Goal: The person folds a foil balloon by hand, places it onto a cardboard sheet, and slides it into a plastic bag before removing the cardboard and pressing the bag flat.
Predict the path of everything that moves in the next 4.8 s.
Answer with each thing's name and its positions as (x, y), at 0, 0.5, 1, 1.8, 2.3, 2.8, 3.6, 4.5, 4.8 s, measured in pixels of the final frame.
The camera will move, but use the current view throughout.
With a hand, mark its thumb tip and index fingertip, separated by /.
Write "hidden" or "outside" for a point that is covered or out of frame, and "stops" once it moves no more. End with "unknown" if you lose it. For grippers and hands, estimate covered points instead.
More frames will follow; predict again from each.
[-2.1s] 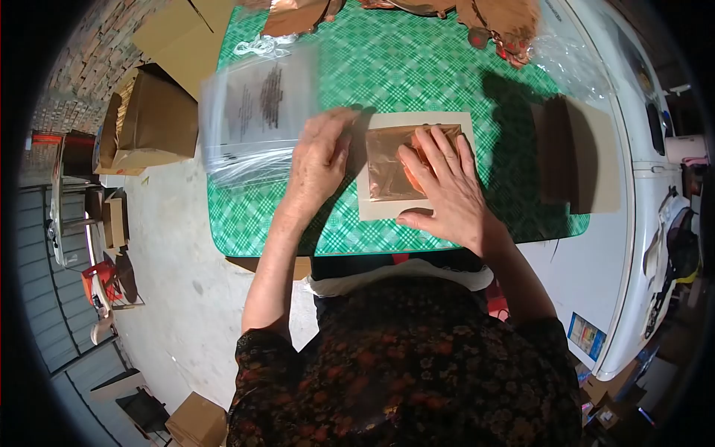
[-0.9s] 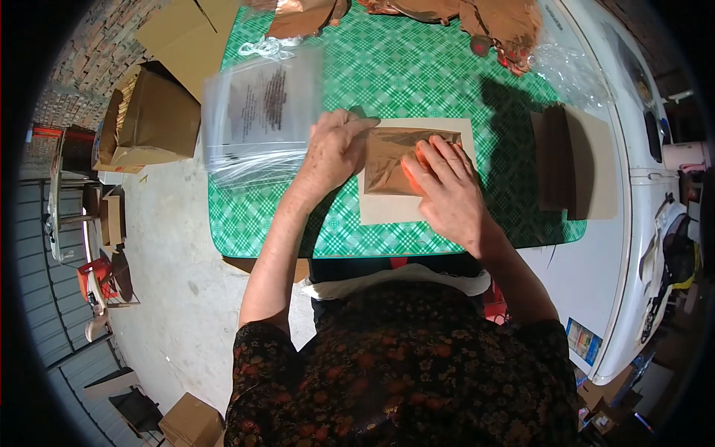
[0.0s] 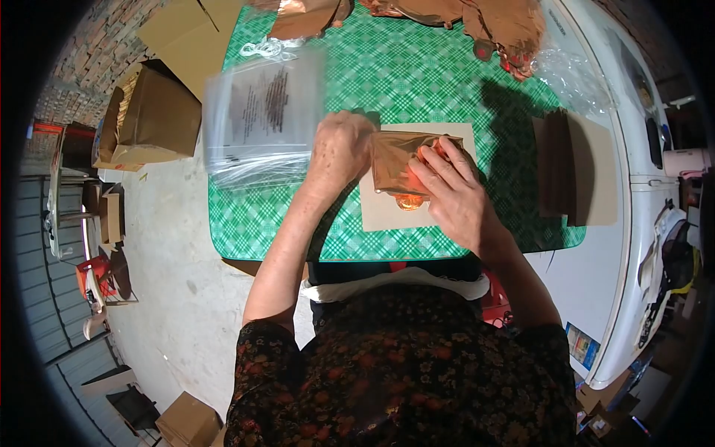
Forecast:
folded copper foil balloon: (413, 163) (411, 169) (415, 174) (436, 167) (440, 174) (443, 177) (440, 167) stops
left hand: (366, 137)/(368, 129) (366, 140)/(367, 133) (379, 135)/(368, 131) (446, 189)/(441, 139) (448, 202)/(445, 143) (447, 222)/(453, 153) (434, 192)/(445, 144) (437, 190)/(446, 147) (441, 185)/(444, 144)
right hand: (435, 195)/(418, 166) (431, 201)/(413, 169) (427, 202)/(414, 172) (429, 208)/(435, 165) (443, 240)/(471, 190) (449, 223)/(472, 175) (444, 223)/(456, 177) (443, 208)/(453, 168) (456, 181)/(471, 141)

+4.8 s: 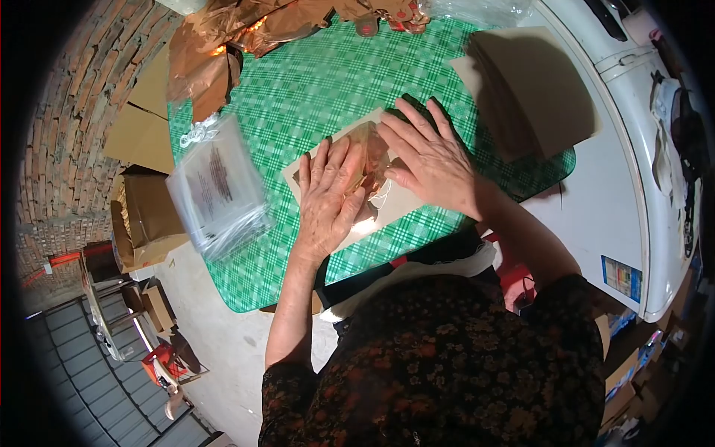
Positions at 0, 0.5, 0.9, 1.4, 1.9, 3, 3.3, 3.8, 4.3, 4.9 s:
folded copper foil balloon: (364, 165) (363, 167) (367, 171) (365, 167) (366, 168) (366, 168) (366, 175) (365, 173) (369, 171) (399, 212)
beige cardboard sheet: (355, 178) (355, 178) (355, 178) (355, 178) (355, 178) (355, 178) (355, 178) (355, 178) (358, 178) (385, 216)
left hand: (364, 188)/(356, 146) (374, 196)/(361, 147) (386, 204)/(367, 152) (370, 185)/(370, 152) (383, 198)/(362, 146) (390, 204)/(371, 153) (391, 204)/(371, 151) (392, 206)/(372, 151) (368, 189)/(369, 155) (388, 226)/(393, 193)
right hand: (388, 173)/(385, 126) (384, 192)/(387, 155) (390, 196)/(383, 149) (403, 187)/(389, 162) (398, 178)/(382, 147) (420, 200)/(394, 180) (391, 175)/(371, 147) (384, 179)/(375, 133) (406, 168)/(392, 137) (415, 274)/(407, 266)

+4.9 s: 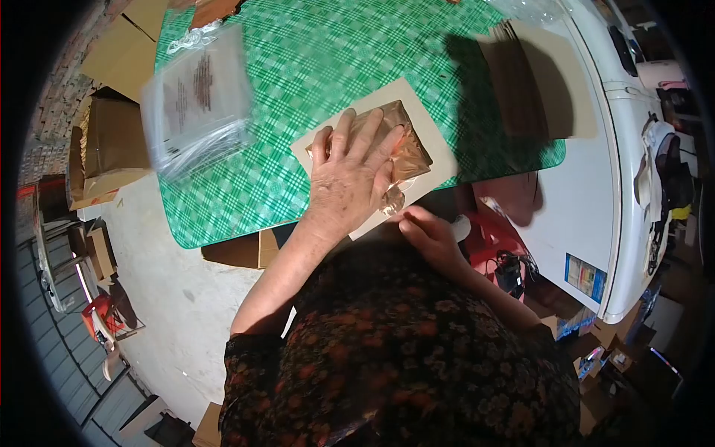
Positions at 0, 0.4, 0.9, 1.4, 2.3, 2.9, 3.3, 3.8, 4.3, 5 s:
folded copper foil balloon: (400, 151) (406, 147) (405, 146) (415, 181) (412, 193) (391, 176) (384, 155) (440, 135) (514, 148) (450, 147)
beige cardboard sheet: (377, 158) (380, 159) (382, 157) (387, 180) (388, 183) (396, 176) (389, 151) (444, 132) (515, 143) (453, 145)
clear plastic bag with printed warning: (198, 96) (198, 96) (198, 96) (198, 96) (198, 96) (198, 96) (197, 98) (258, 64) (324, 62) (328, 67)
left hand: (384, 164)/(398, 130) (392, 161)/(401, 126) (395, 159)/(399, 123) (409, 181)/(420, 141) (405, 181)/(419, 140) (343, 124)/(332, 77) (212, 103)/(204, 98) (272, 112)/(264, 102) (362, 152)/(353, 124) (367, 153)/(354, 125)
right hand: (402, 223)/(391, 215) (408, 195)/(381, 187) (403, 172)/(379, 163) (416, 200)/(396, 190) (439, 186)/(413, 182) (414, 192)/(404, 183) (411, 169)/(395, 159) (457, 175)/(457, 146) (512, 182)/(520, 163) (467, 163)/(466, 152)

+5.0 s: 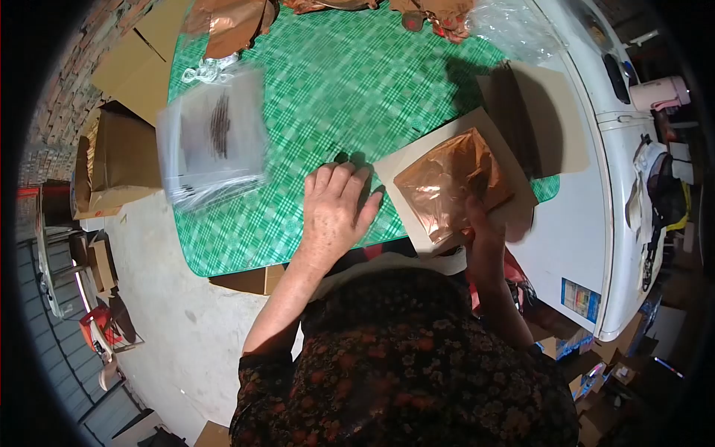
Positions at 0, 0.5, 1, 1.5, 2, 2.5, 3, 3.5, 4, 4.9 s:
folded copper foil balloon: (451, 188) (451, 188) (434, 225) (449, 214) (461, 190) (429, 212) (430, 210) (435, 205) (429, 203) (390, 204)
beige cardboard sheet: (455, 186) (456, 186) (432, 225) (445, 214) (463, 189) (432, 209) (430, 206) (432, 199) (428, 200) (394, 200)
left hand: (376, 197)/(365, 171) (370, 194)/(366, 171) (379, 189)/(373, 187) (375, 190)/(371, 184) (375, 188)/(371, 181) (382, 185)/(375, 181) (392, 152)/(382, 152) (396, 139)/(383, 139) (405, 148)/(391, 148) (378, 166)/(374, 151)
right hand: (467, 204)/(466, 192) (467, 203)/(466, 190) (456, 235)/(448, 219) (474, 220)/(460, 222) (475, 207)/(469, 188) (449, 220)/(444, 215) (451, 215)/(442, 213) (455, 207)/(447, 207) (450, 201)/(440, 196) (413, 209)/(399, 200)

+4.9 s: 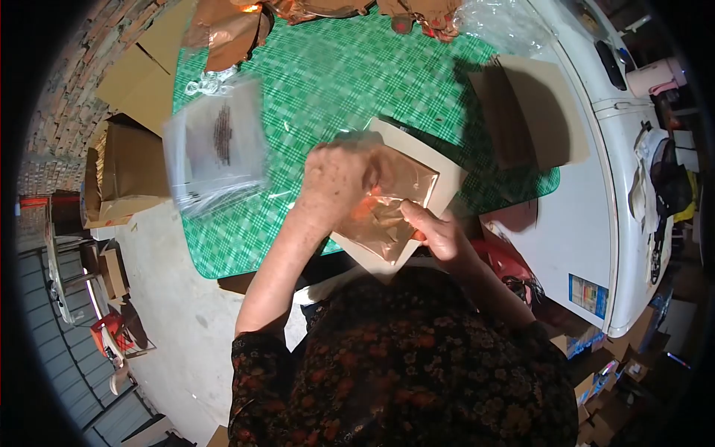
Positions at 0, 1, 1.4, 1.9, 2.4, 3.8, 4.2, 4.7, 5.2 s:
folded copper foil balloon: (385, 203) (381, 188) (384, 176) (370, 211) (377, 257) (364, 233) (368, 231) (367, 222) (365, 211)
beige cardboard sheet: (389, 199) (374, 185) (381, 175) (371, 215) (377, 264) (361, 242) (367, 241) (367, 230) (364, 221)
clear plastic bag with printed warning: (335, 117) (314, 117) (345, 115) (337, 153) (361, 189) (348, 167) (355, 170) stops
left hand: (372, 166)/(368, 153) (368, 147)/(366, 128) (277, 174)/(278, 162) (325, 223)/(328, 206) (324, 263)/(320, 239) (305, 238)/(309, 217) (309, 236)/(312, 229) (308, 225)/(310, 232) (309, 221)/(318, 214)
right hand: (407, 207)/(394, 199) (383, 199)/(378, 172) (403, 198)/(391, 183) (427, 232)/(403, 224) (435, 233)/(421, 230) (412, 223)/(400, 228) (418, 217)/(412, 229) (415, 205)/(405, 211) (419, 217)/(405, 215)

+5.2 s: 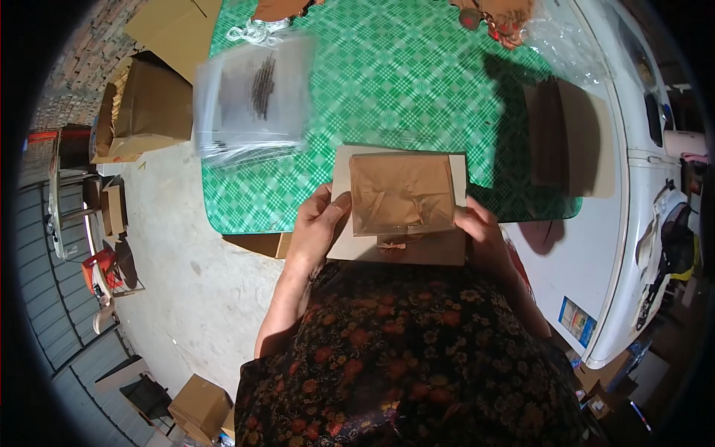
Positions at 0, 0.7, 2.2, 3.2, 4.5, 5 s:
folded copper foil balloon: (402, 196) (397, 181) (391, 226) (399, 157) (393, 140) (392, 133)
beige cardboard sheet: (399, 206) (397, 196) (392, 224) (403, 148) (392, 130) (395, 124)
clear plastic bag with printed warning: (402, 151) (400, 149) (391, 217) (403, 143) (392, 128) (394, 123)
left hand: (344, 194)/(352, 188) (338, 186)/(344, 179) (342, 247)/(346, 246) (344, 194)/(352, 190) (340, 173)/(348, 180) (329, 171)/(343, 172)
right hand: (453, 213)/(439, 208) (452, 202)/(441, 215) (442, 234)/(433, 239) (456, 176)/(457, 196) (562, 44)/(566, 44) (571, 120)/(572, 110)

